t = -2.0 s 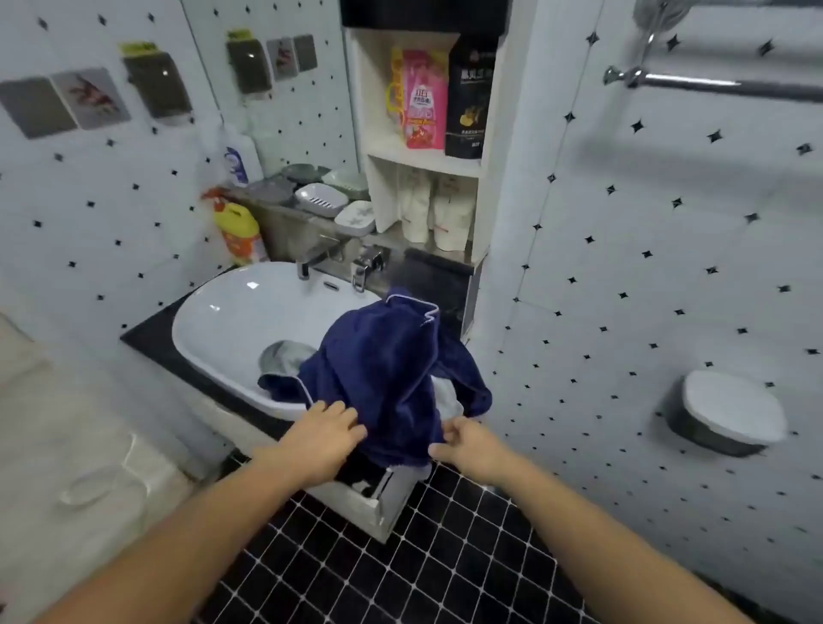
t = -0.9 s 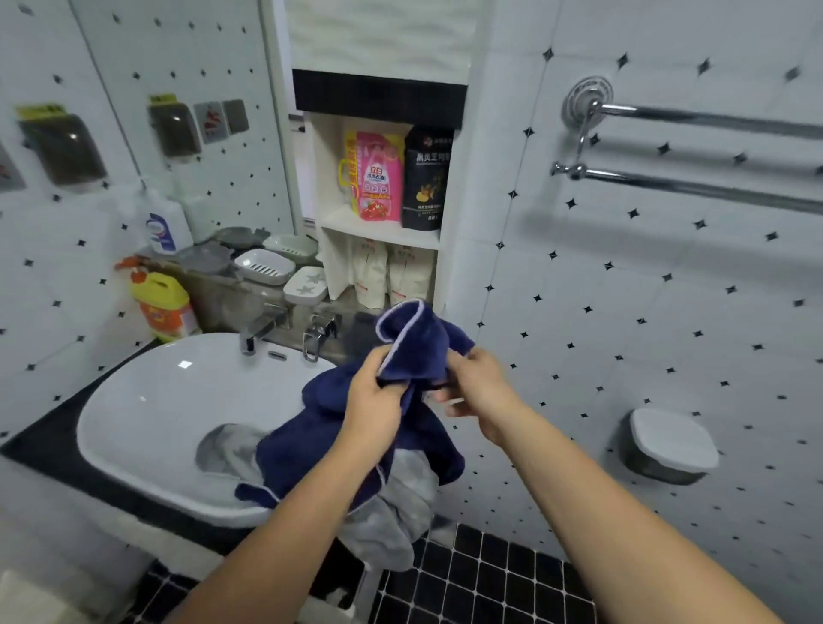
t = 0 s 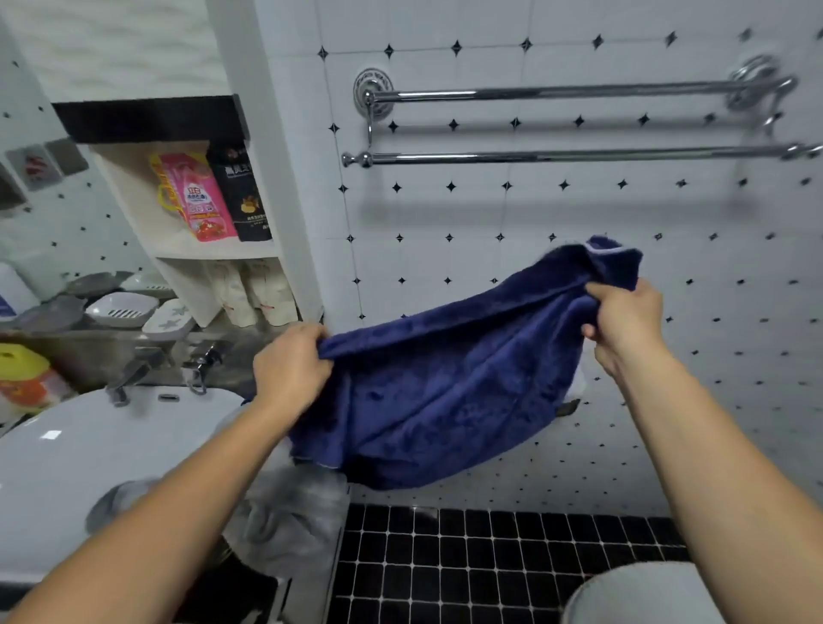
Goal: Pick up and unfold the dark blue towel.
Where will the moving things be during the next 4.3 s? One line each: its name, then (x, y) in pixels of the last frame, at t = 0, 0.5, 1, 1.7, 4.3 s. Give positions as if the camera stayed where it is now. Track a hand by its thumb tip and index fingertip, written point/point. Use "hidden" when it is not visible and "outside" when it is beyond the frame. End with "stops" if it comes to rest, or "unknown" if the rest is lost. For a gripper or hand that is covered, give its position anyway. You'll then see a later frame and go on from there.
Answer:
dark blue towel: (450, 380) (487, 386) (561, 367) (396, 398) (378, 394)
light gray towel: (276, 508) (276, 508) (276, 508) (276, 508) (268, 480)
left hand: (320, 355)/(328, 348) (378, 346)/(372, 354) (460, 291)/(452, 293) (356, 292)/(367, 299) (293, 437)/(289, 452)
right hand: (591, 291)/(595, 274) (679, 321)/(688, 308) (789, 310)/(798, 297) (387, 325)/(397, 322) (399, 330)/(409, 337)

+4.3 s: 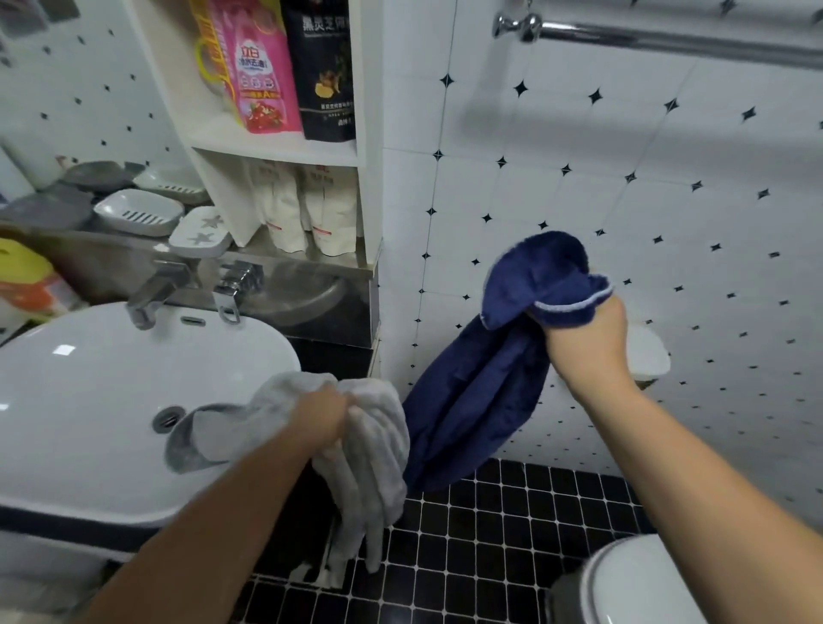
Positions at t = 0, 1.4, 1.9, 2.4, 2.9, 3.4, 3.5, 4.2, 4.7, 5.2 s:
dark blue towel: (495, 367) (570, 414) (671, 443) (661, 450) (638, 416) (621, 420) (631, 433) (655, 448) (659, 457) (638, 456)
left hand: (351, 389)/(346, 405) (495, 134)/(489, 194) (684, 191)/(688, 228) (649, 253)/(654, 274) (660, 213)/(649, 236) (633, 209)/(625, 237) (677, 214)/(687, 248) (646, 237)/(644, 254) (700, 248)/(714, 265) (642, 249)/(663, 245)
right hand: (532, 289)/(545, 300) (771, 232)/(779, 233) (659, 247)/(687, 192) (627, 295)/(683, 306) (755, 246)/(758, 222) (719, 241)/(717, 234) (678, 230)/(661, 241) (718, 251)/(699, 256) (701, 254)/(667, 269) (722, 253)/(705, 238)

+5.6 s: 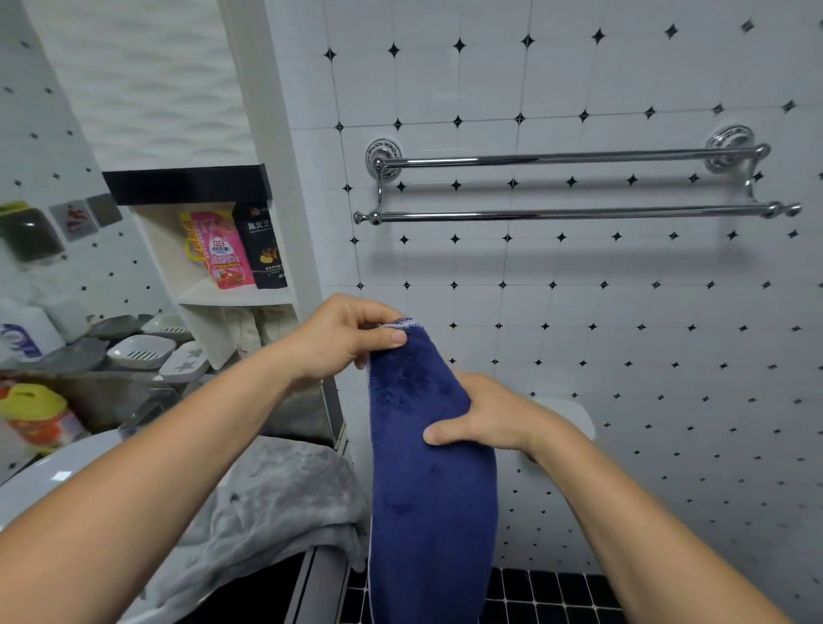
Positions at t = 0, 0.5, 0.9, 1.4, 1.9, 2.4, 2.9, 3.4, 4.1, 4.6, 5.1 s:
dark blue towel: (431, 482) (420, 463) (439, 476) (466, 475) (494, 515) (457, 508) (473, 456) (477, 516) (474, 515) (478, 501) (481, 503)
left hand: (402, 338)/(412, 337) (334, 316)/(344, 316) (335, 358)/(336, 355) (339, 361)/(335, 367) (358, 364)/(359, 372) (353, 341)/(348, 355) (331, 314)/(327, 327) (363, 377)/(354, 390) (356, 393)/(350, 404) (356, 382)/(351, 388) (355, 370)/(351, 373)
right hand: (426, 434)/(435, 422) (537, 472)/(562, 454) (577, 385)/(586, 372) (587, 379)/(615, 376) (581, 383)/(638, 382) (542, 429)/(587, 418) (575, 341)/(607, 345) (577, 447)/(591, 437) (574, 440)/(597, 436) (561, 438)/(602, 429) (587, 408)/(595, 399)

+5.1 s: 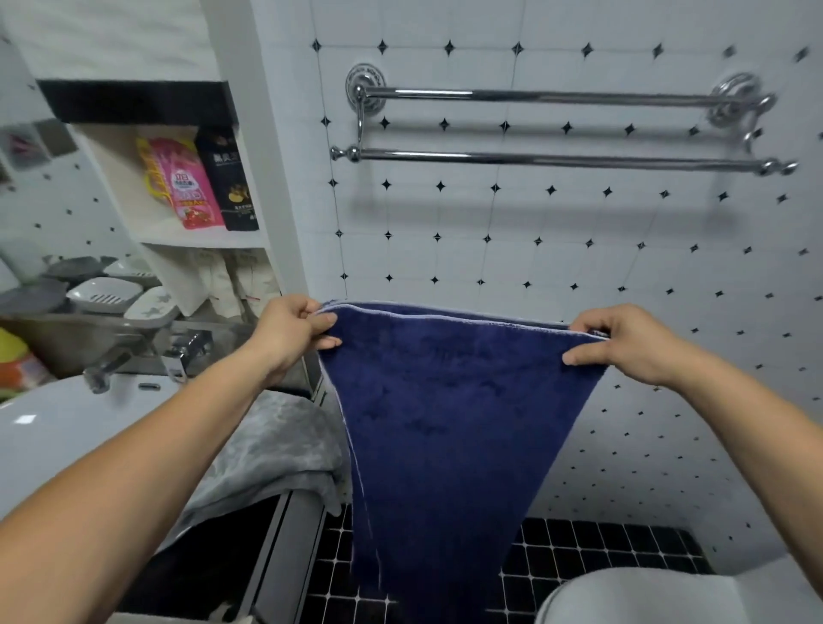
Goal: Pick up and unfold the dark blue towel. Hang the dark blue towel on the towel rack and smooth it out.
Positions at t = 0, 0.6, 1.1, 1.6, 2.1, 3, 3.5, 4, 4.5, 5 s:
dark blue towel: (450, 450) (481, 374) (496, 278) (506, 194) (521, 161) (528, 180) (512, 204) (496, 236) (484, 248) (479, 231)
left hand: (329, 318)/(324, 320) (362, 242)/(355, 243) (396, 194)/(397, 195) (425, 101)/(410, 89) (432, 63)/(416, 66) (426, 89)/(430, 121) (417, 154)/(419, 172) (412, 223)/(415, 236) (406, 333)/(400, 343) (409, 256)/(399, 250)
right hand: (562, 362)/(570, 353) (623, 279)/(636, 256) (615, 203)/(624, 201) (633, 91)/(650, 94) (678, 73)/(652, 61) (654, 84)/(620, 140) (615, 157)/(603, 183) (588, 231)/(578, 257) (562, 337)/(558, 359) (562, 267)/(572, 258)

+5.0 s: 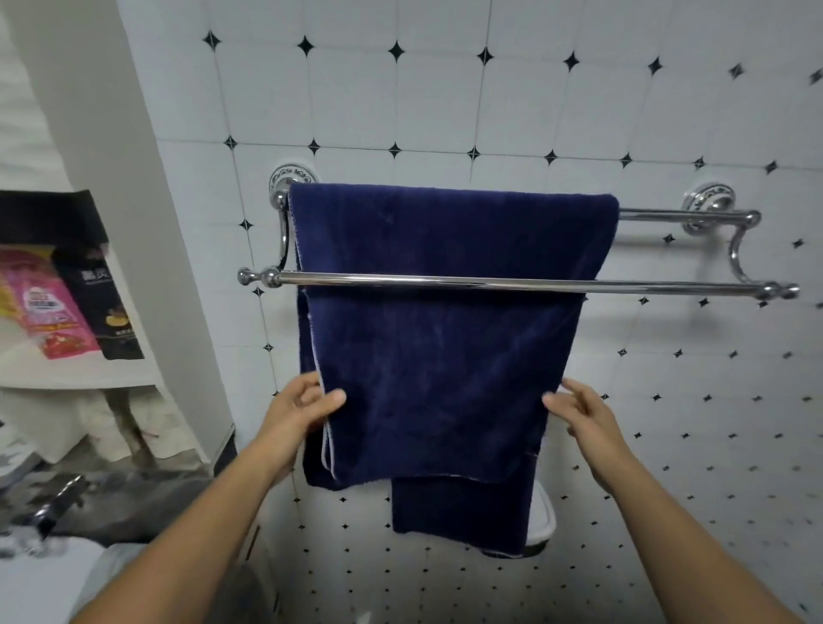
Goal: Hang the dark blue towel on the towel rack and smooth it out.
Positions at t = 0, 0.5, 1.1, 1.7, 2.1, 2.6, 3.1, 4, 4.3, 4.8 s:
dark blue towel: (440, 354) (443, 361) (448, 361) (471, 363) (465, 362) (466, 349) (464, 357) (487, 360) (489, 344) (486, 357)
left hand: (349, 396)/(339, 381) (333, 372)/(341, 377) (305, 309)/(310, 335) (324, 216)/(322, 210) (333, 202)/(338, 206) (326, 157)/(326, 184) (339, 193)/(351, 195) (363, 243)/(367, 243) (347, 183)/(340, 199) (361, 200)/(352, 215)
right hand: (543, 397)/(553, 380) (549, 430)/(542, 415) (658, 251)/(665, 293) (626, 249)/(631, 244) (597, 210)/(602, 200) (632, 204)/(632, 213) (619, 248)/(615, 255) (633, 273)/(622, 262) (640, 231)/(644, 235) (607, 225)/(608, 210)

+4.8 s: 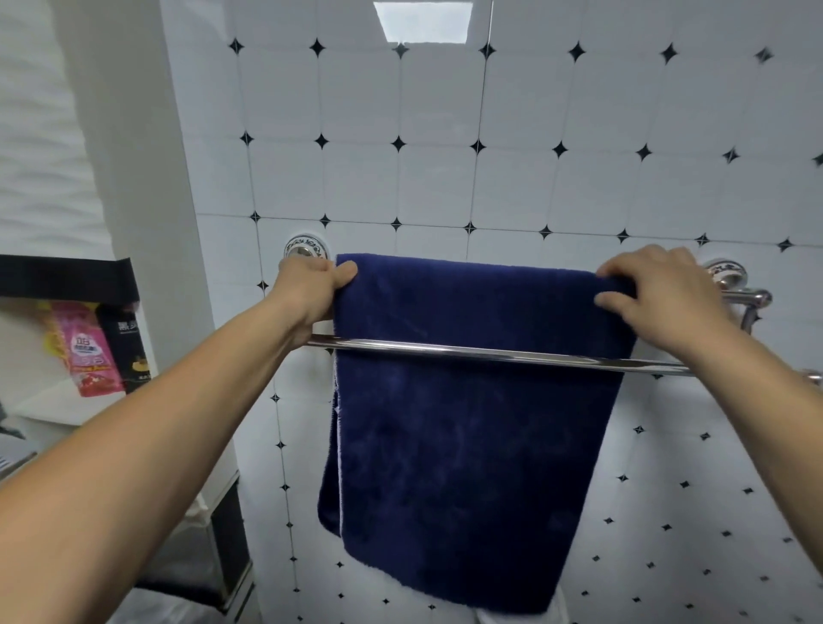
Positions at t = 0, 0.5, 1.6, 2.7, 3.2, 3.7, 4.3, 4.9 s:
dark blue towel: (473, 427) (472, 417) (459, 418) (499, 419) (500, 421) (504, 421) (517, 433) (503, 412)
left hand: (357, 269)/(345, 284) (369, 304)/(347, 301) (360, 266)/(358, 273) (364, 278)/(362, 288) (375, 322)/(364, 315) (386, 253)/(390, 264) (325, 279)/(326, 302) (374, 303)/(376, 289)
right hand: (598, 300)/(600, 285) (537, 271)/(542, 253) (549, 291)/(548, 283) (632, 290)/(652, 315) (629, 339)/(638, 345) (639, 273)/(648, 289) (655, 281)/(655, 311) (721, 367)/(649, 393)

